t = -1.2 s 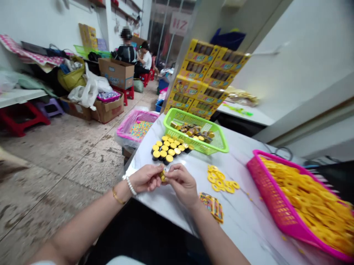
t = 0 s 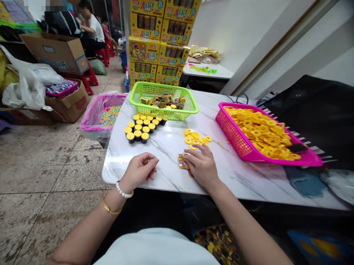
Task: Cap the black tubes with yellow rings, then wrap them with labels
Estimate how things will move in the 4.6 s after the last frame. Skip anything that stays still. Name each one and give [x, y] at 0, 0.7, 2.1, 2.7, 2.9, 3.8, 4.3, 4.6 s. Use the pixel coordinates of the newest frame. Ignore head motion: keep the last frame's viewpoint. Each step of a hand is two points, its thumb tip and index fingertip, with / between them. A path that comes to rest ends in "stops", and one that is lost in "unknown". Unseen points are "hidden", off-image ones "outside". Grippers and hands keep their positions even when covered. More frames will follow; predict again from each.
colorful printed label sleeve: hidden [176, 160] [131, 164] [131, 157] [132, 154] [134, 151] [129, 153] [128, 154]
black tube with yellow cap: [145, 138] [145, 138] [145, 138] [148, 141] [143, 147] [143, 146] [135, 153] [132, 153]
left hand: [162, 159]/[158, 163] [170, 157]/[165, 162] [129, 163]/[128, 170] [128, 155]/[130, 157] [130, 149]/[130, 154] [131, 150]/[130, 152] [131, 151]/[132, 150] [135, 153]/[135, 150]
right hand: [185, 157]/[182, 159] [178, 160]/[177, 162] [141, 149]/[146, 153] [149, 140]/[147, 136] [144, 145]/[141, 141] [141, 148]/[144, 142] [138, 158]/[136, 148] [137, 157]/[134, 150]

